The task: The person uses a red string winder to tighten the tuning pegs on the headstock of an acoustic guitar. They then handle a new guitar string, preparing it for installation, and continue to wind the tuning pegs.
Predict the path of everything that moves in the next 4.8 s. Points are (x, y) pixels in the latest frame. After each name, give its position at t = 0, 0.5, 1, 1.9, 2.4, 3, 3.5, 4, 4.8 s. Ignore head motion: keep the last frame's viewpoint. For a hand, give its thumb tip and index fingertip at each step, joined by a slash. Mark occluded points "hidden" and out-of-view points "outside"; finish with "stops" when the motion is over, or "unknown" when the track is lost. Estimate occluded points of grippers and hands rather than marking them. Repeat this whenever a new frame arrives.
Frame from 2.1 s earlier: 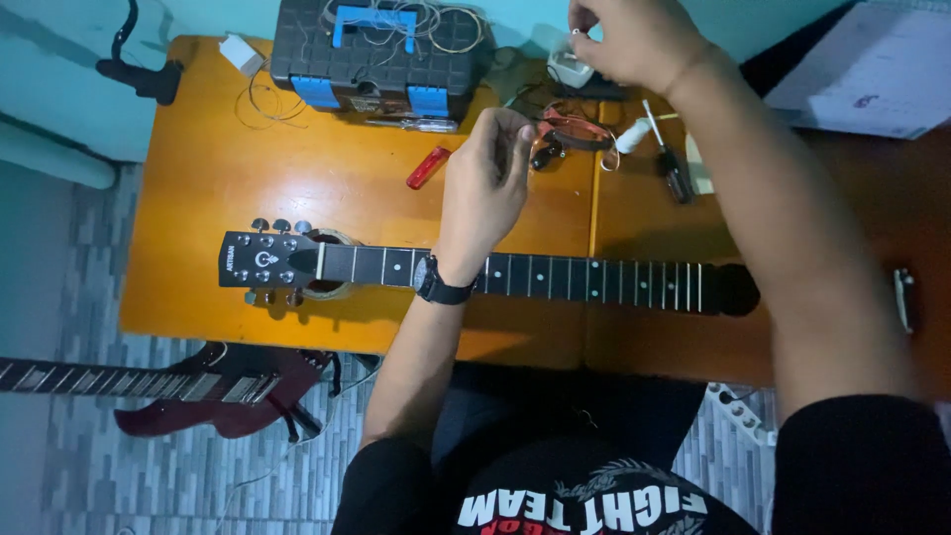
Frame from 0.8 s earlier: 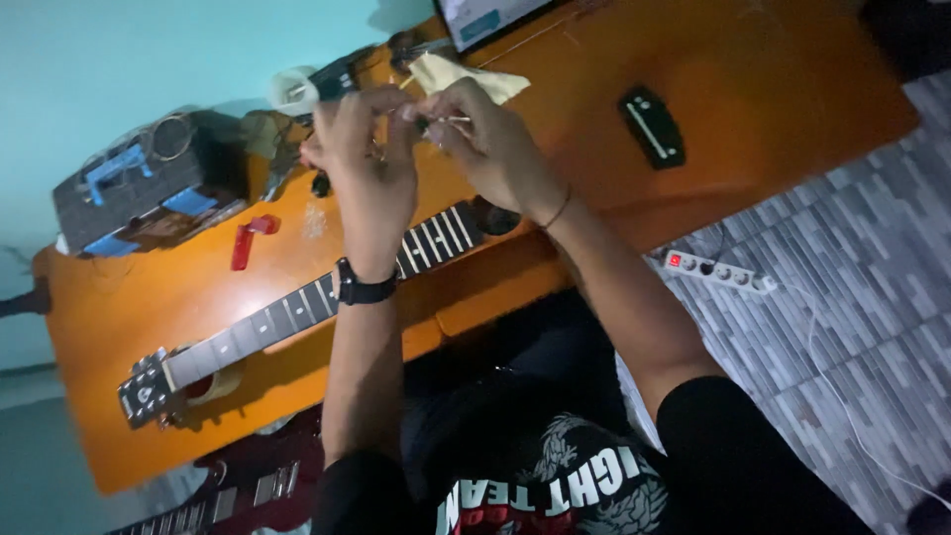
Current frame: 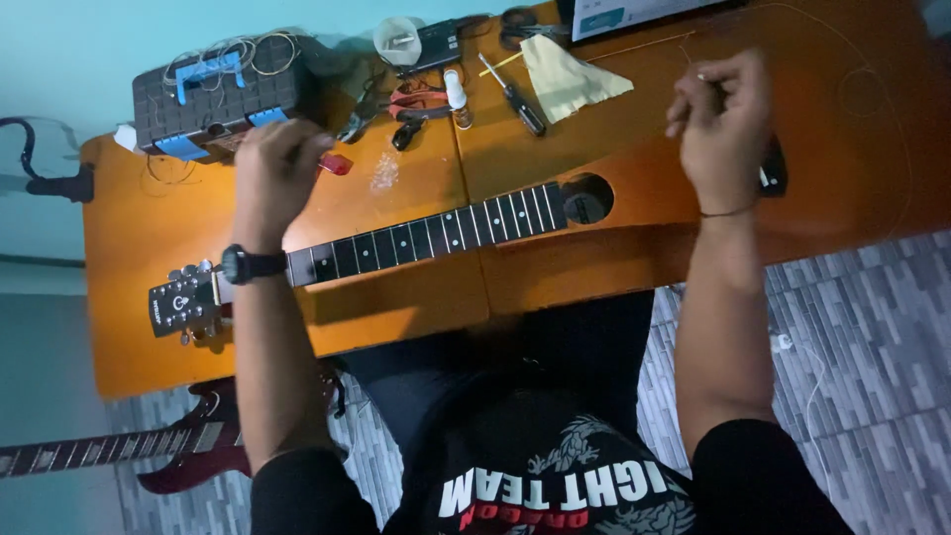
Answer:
thin guitar string: (498, 135) (508, 161) (663, 162) (760, 128) (771, 128) (763, 129) (759, 132) (754, 122) (559, 151)
small white bridge pin: hidden hidden (665, 166) (794, 128) hidden hidden hidden (758, 124) hidden
left hand: (332, 135)/(325, 145) (367, 167)/(363, 160) (653, 161)/(667, 138) (747, 127)/(743, 121) (756, 126)/(751, 123) (740, 129)/(740, 125) (749, 128)/(744, 122) (729, 124)/(738, 118) (464, 134)/(458, 151)
right hand: (690, 75)/(700, 76) (673, 146)/(668, 150) (668, 163)/(676, 170) (789, 144)/(797, 120) (795, 136)/(791, 125) (793, 143)/(783, 133) (798, 159)/(784, 142) (789, 156)/(774, 150) (661, 160)/(654, 165)

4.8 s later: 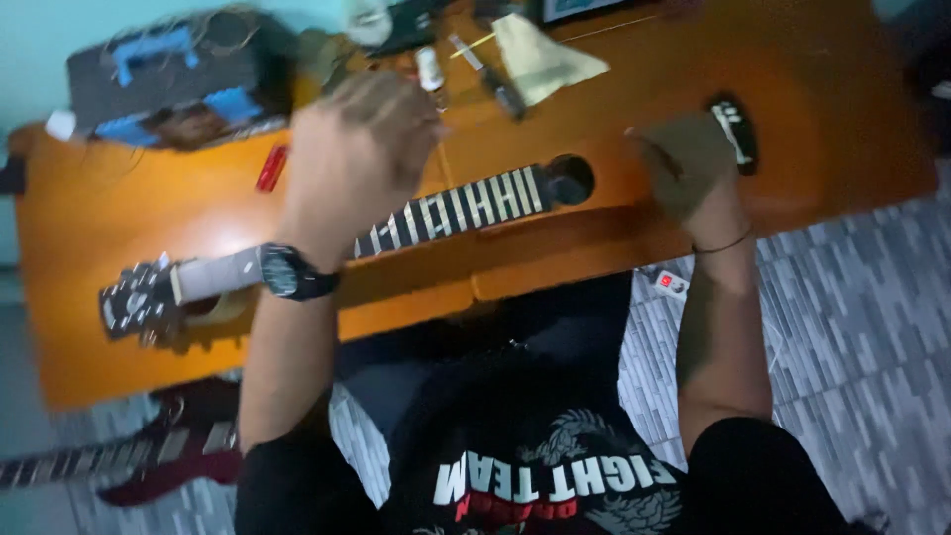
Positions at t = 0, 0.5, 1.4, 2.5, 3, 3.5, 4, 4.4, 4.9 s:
thin guitar string: (535, 131) (289, 276) (195, 309) (137, 347) (126, 370) (104, 362) (65, 345) (89, 314) (132, 283)
left hand: (439, 112)/(433, 130) (154, 314)/(147, 318) (137, 327)/(137, 329) (116, 355)/(97, 351) (132, 383)/(96, 388) (88, 385)/(72, 381) (72, 369)/(47, 365) (80, 329)/(56, 328) (106, 301)/(102, 297)
right hand: (633, 140)/(627, 145) (419, 224)/(413, 203) (242, 290)/(241, 260) (152, 350)/(151, 342) (108, 360)/(114, 349) (119, 350)/(127, 344) (74, 344)/(75, 340) (101, 306)/(109, 304) (144, 276)/(148, 269)

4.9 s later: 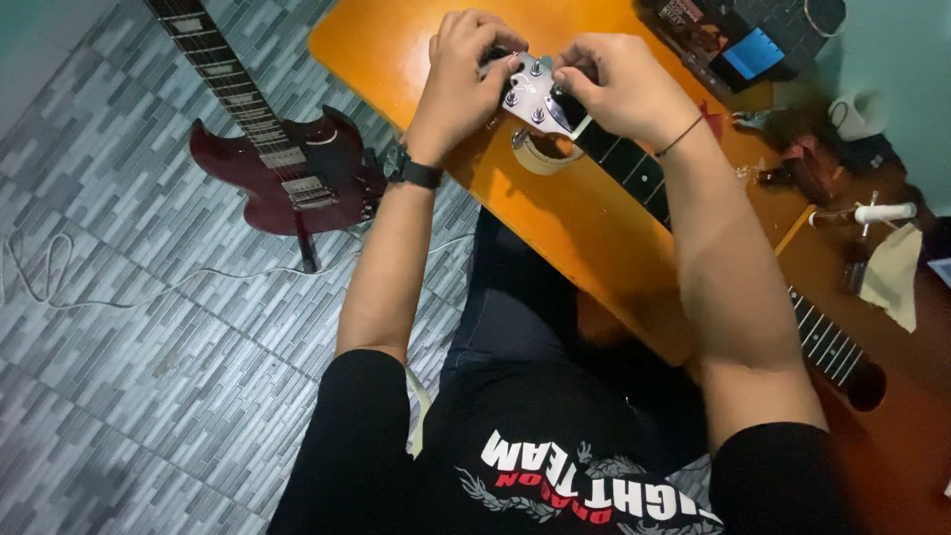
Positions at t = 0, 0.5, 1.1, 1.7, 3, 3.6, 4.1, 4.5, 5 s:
thin guitar string: (545, 70) (550, 68) (550, 64) (542, 65) (535, 58) (576, 97) (592, 109) (627, 133) (626, 129)
left hand: (517, 57)/(521, 51) (530, 63)/(535, 62) (534, 68)/(537, 62) (531, 62)/(529, 57) (531, 44)/(533, 15) (504, 50)/(528, 27) (500, 58)/(524, 37) stops
right hand: (558, 76)/(558, 72) (568, 72)/(557, 65) (576, 73)/(557, 69) (551, 67)/(551, 62) (539, 70)/(551, 49) (615, 128)/(616, 120) (648, 157)/(642, 143) (713, 196)/(698, 192) (713, 200)/(700, 192)

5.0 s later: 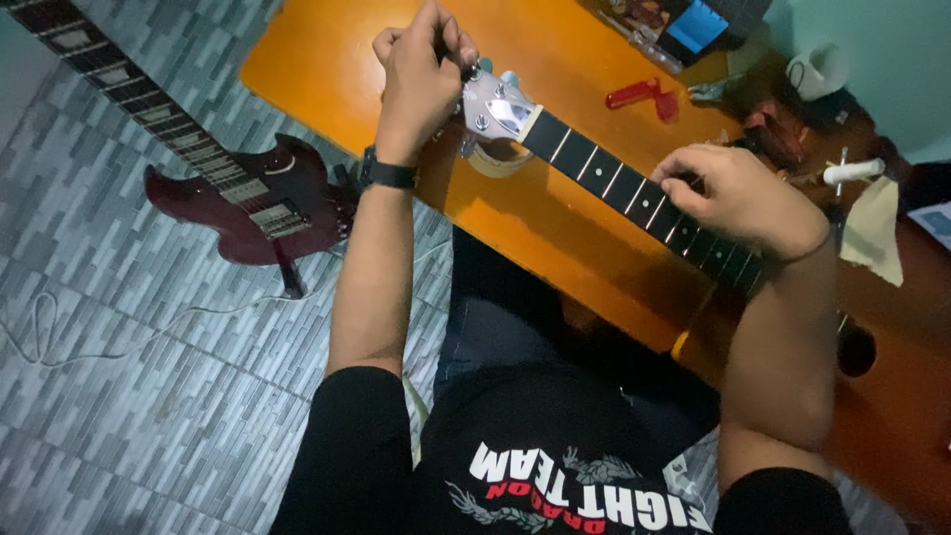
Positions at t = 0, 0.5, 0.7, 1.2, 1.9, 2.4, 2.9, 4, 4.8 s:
thin guitar string: (568, 129) (540, 91) (482, 78) (480, 70) (497, 87) (490, 87) (483, 88) (467, 70) (497, 42)
left hand: (433, 70)/(451, 48) (451, 51)/(446, 45) (457, 48)/(443, 45) (446, 58)/(444, 44) (450, 54)/(438, 46) (446, 51)/(434, 44) (448, 50)/(429, 43) (470, 63)/(458, 64) (476, 70)/(468, 67)
right hand: (667, 189)/(654, 181) (604, 119)/(598, 116) (492, 88)/(505, 68) (485, 75)/(513, 93) (518, 102)/(516, 97) (506, 102)/(503, 98) (497, 108)/(497, 92) (462, 75)/(466, 65) (518, 20)/(528, 18)

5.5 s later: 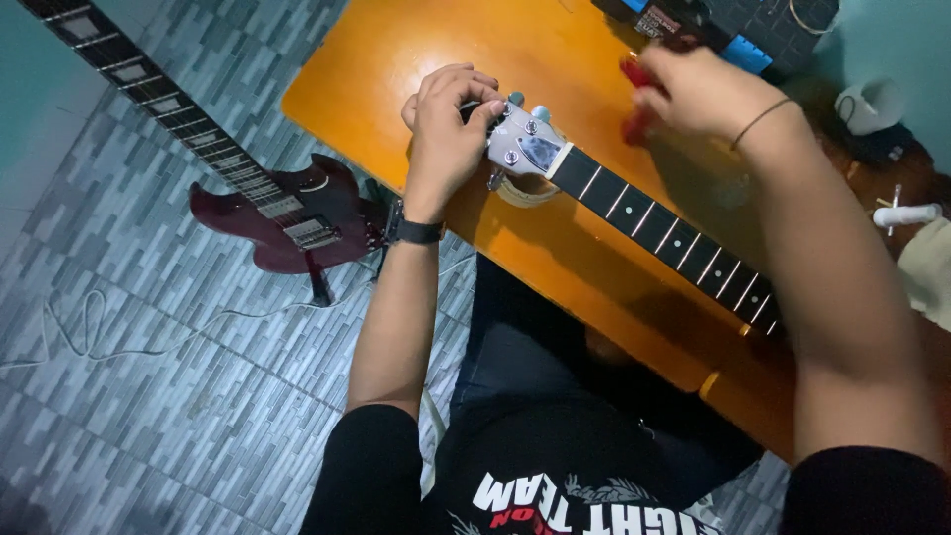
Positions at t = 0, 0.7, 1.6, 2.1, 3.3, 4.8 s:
red string winder: (637, 97) (533, 49) (518, 65) (517, 77) (505, 67) (515, 58)
left hand: (499, 104)/(498, 108) (497, 102)/(496, 106) (499, 102)/(497, 106) (497, 101)/(498, 105) (494, 99)/(495, 104) (496, 75)/(494, 78)
right hand: (641, 99)/(638, 83) (542, 55)/(567, 14) (527, 61)/(535, 72) (531, 91)/(520, 89) (497, 60)/(504, 56) (506, 56)/(509, 38)

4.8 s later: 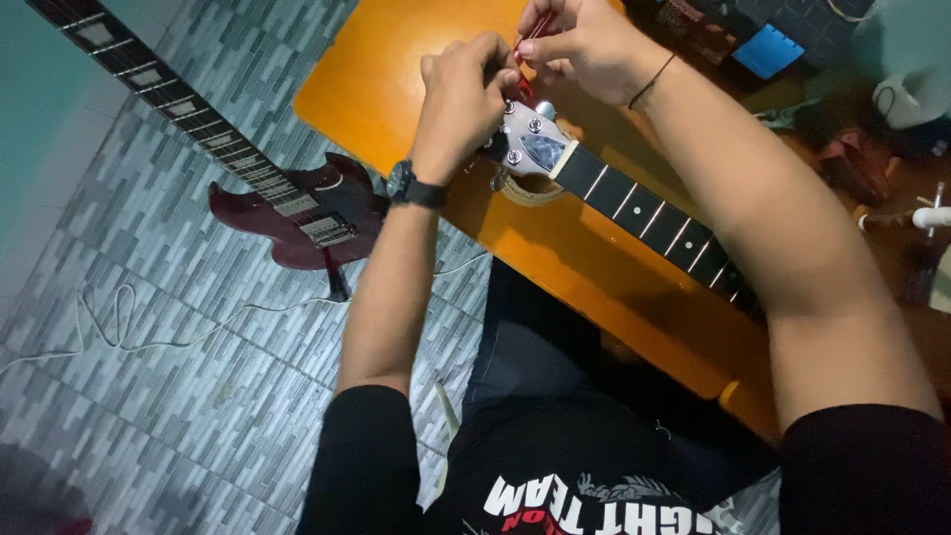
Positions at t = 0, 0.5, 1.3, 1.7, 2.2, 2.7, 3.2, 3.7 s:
red string winder: (526, 62) (536, 89) (547, 92) (522, 68) (520, 78) (541, 76) (547, 90) (547, 86)
left hand: (510, 72)/(508, 76) (502, 75)/(506, 79) (503, 80)/(508, 83) (507, 81)/(512, 85) (511, 79)/(513, 87) (504, 86)/(510, 90) (492, 97)/(502, 91) (488, 91)/(495, 93)
right hand: (522, 52)/(524, 33) (559, 86)/(555, 69) (561, 86)/(563, 75) (523, 41)/(526, 33) (516, 51)/(520, 38) (534, 68)/(538, 56) (563, 71)/(554, 56) (565, 61)/(549, 51)

